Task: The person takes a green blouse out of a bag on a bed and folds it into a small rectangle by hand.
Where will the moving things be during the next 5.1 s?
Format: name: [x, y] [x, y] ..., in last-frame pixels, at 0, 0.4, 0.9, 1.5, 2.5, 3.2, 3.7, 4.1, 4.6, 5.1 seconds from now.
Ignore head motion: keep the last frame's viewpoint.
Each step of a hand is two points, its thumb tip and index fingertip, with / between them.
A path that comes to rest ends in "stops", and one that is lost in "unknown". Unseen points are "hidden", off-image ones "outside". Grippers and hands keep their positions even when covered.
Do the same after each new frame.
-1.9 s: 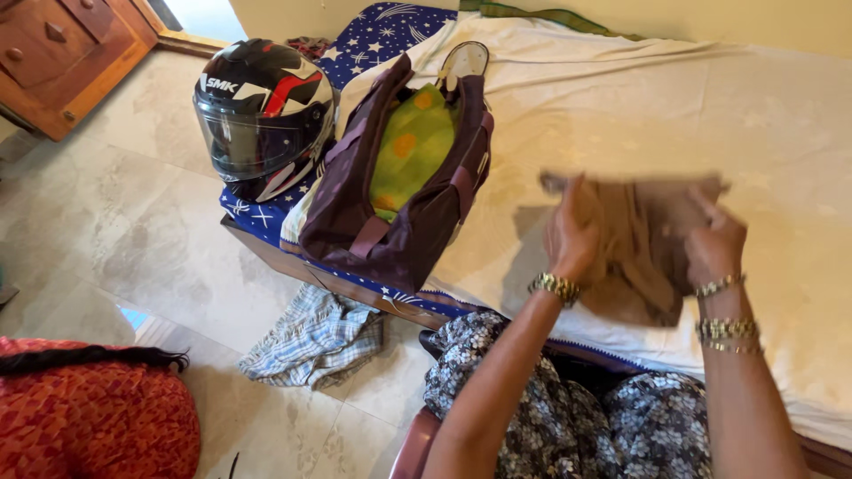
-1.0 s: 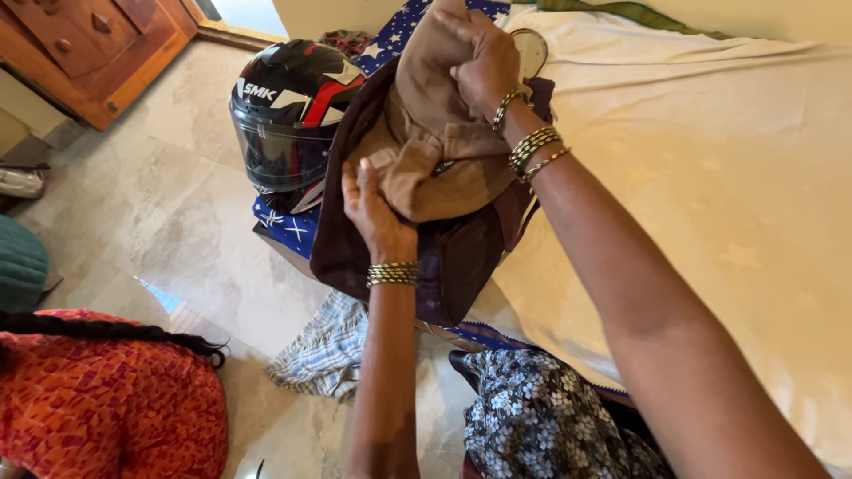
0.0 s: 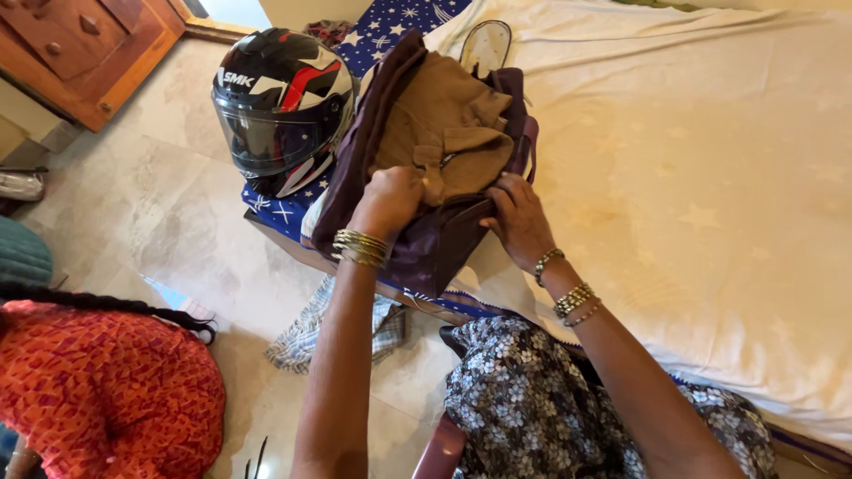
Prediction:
brown garment: [446, 126] [444, 116] [436, 108] [433, 129] [441, 126] [454, 146] stops
left hand: [419, 172]/[415, 177] [481, 185]/[482, 159] [464, 157]/[453, 130] [427, 194]/[417, 159] [475, 201]/[477, 184] [433, 194]/[444, 181] unknown
right hand: [481, 223]/[488, 189] [472, 244]/[484, 193] [490, 249]/[479, 215] [492, 237]/[473, 220] [499, 255]/[478, 213] [568, 394]/[553, 361] [562, 421]/[562, 427] [650, 328]/[641, 315] [814, 454]/[766, 431] outside

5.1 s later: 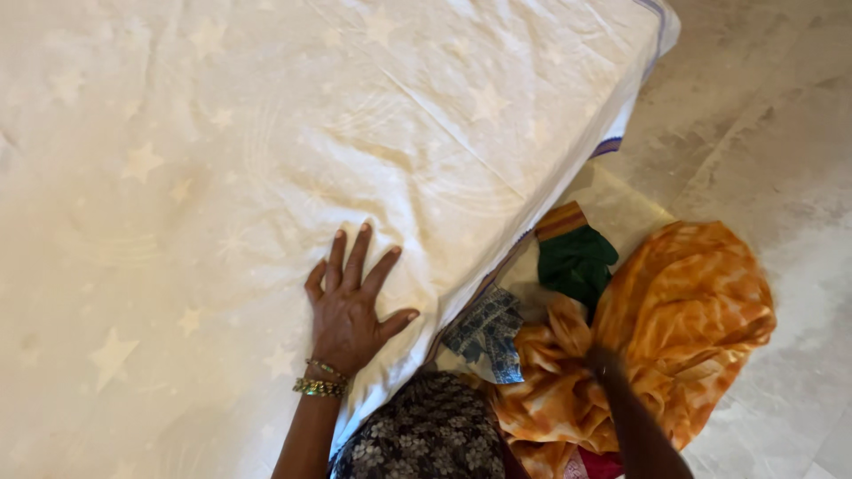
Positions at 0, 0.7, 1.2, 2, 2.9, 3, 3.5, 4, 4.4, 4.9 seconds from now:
green blouse with orange cuffs: [575, 259] [575, 259] [583, 265] outside outside outside outside outside outside outside
orange patterned cloth: [652, 339] outside stops
left hand: [424, 312]/[398, 251] [415, 310]/[386, 250] [416, 314]/[389, 254] [394, 316]/[379, 283] outside outside outside outside outside outside
right hand: [563, 324]/[574, 297] [492, 324]/[492, 307] [560, 318]/[561, 306] outside outside outside [338, 456]/[362, 394] [15, 438]/[6, 431] [201, 279]/[194, 271] [338, 309]/[338, 295]

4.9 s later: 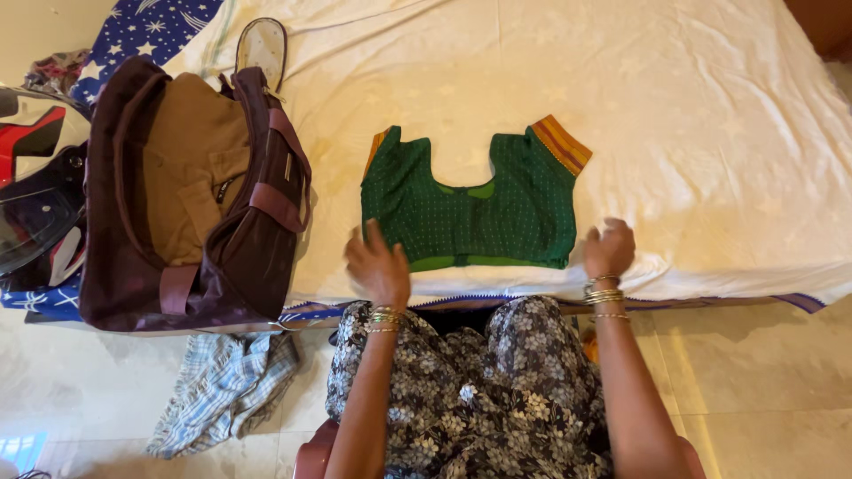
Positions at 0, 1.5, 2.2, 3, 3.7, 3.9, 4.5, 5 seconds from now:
left hand: [400, 248]/[374, 224] [377, 285]/[379, 275] [452, 239]/[430, 209] [412, 242]/[405, 225] [409, 241]/[405, 224] [408, 240]/[402, 223] [412, 250]/[403, 228] [414, 273]/[401, 249]
right hand: [587, 230]/[593, 224] [569, 271]/[569, 267] [486, 240]/[506, 206] [537, 209]/[562, 184] [568, 156]/[595, 159] [583, 146]/[591, 149] [579, 215]/[610, 199] [548, 275]/[565, 248]

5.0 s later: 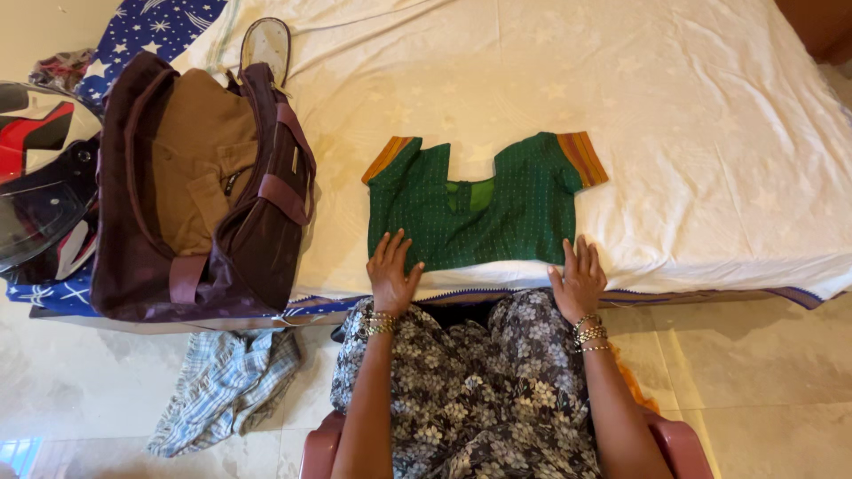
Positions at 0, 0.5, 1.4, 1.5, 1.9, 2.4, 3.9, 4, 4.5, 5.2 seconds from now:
green blouse with orange cuffs: [473, 217] [478, 214] [486, 202] [486, 146] [481, 155] [484, 165] [476, 148] [476, 148] [476, 148] [476, 163]
left hand: [421, 264]/[408, 240] [390, 271]/[384, 239] [331, 112]/[326, 115] [353, 73]/[325, 58] [417, 229]/[404, 200] [395, 238]/[381, 225] [467, 171]/[459, 145] [469, 163]/[460, 143] [475, 140]/[472, 123] [462, 192]/[455, 166]
right hand: [550, 267]/[567, 241] [563, 260]/[568, 240] [662, 106]/[671, 107] [634, 73]/[659, 51] [539, 212]/[552, 189] [577, 251]/[603, 242] [476, 152]/[490, 125] [475, 148]/[485, 123] [480, 152]/[487, 131] [489, 167]/[504, 144]

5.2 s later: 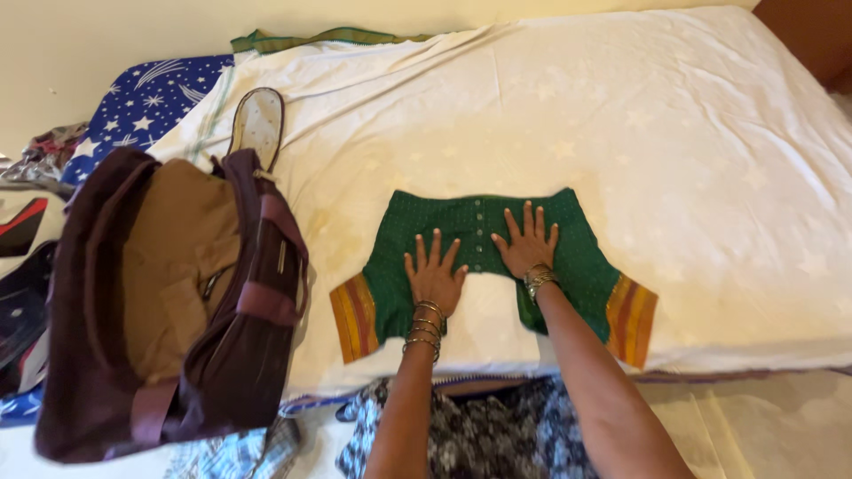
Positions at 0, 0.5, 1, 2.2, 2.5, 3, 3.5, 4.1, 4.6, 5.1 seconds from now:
green blouse with orange cuffs: [481, 246] [486, 279] [495, 282] [488, 266] [487, 268] [497, 272] [493, 269] [484, 255] [482, 240] [480, 245]
left hand: [466, 269]/[457, 240] [447, 361]/[428, 327] [461, 365]/[444, 337] [535, 319]/[527, 317] [532, 324]/[525, 323] [534, 342]/[531, 329] [531, 352]/[534, 341] [521, 290]/[511, 283] [506, 268]/[505, 266] [485, 255]/[502, 249]
right hand: [494, 236]/[509, 209] [554, 310]/[555, 283] [543, 333]/[576, 320] [638, 347]/[650, 342] [644, 345]/[658, 341] [637, 346]/[637, 326] [568, 293]/[588, 266] [561, 260]/[593, 238] [580, 242]/[603, 230] [543, 250]/[545, 227]

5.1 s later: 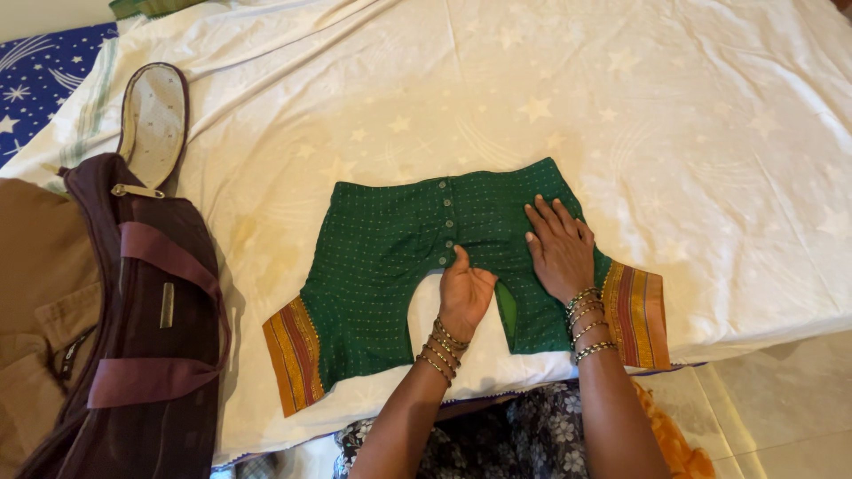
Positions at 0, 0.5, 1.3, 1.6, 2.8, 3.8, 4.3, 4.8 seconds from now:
left hand: [459, 244]/[480, 236] [447, 248]/[469, 241] [443, 246]/[464, 239] [440, 249]/[461, 244] [442, 245]/[452, 236] [352, 268]/[383, 231] [372, 272]/[388, 249] [403, 286]/[421, 280]
right hand: [528, 235]/[529, 206] [562, 223]/[568, 193] [551, 228]/[552, 207] [571, 221]/[578, 198] [505, 246]/[513, 207] stops

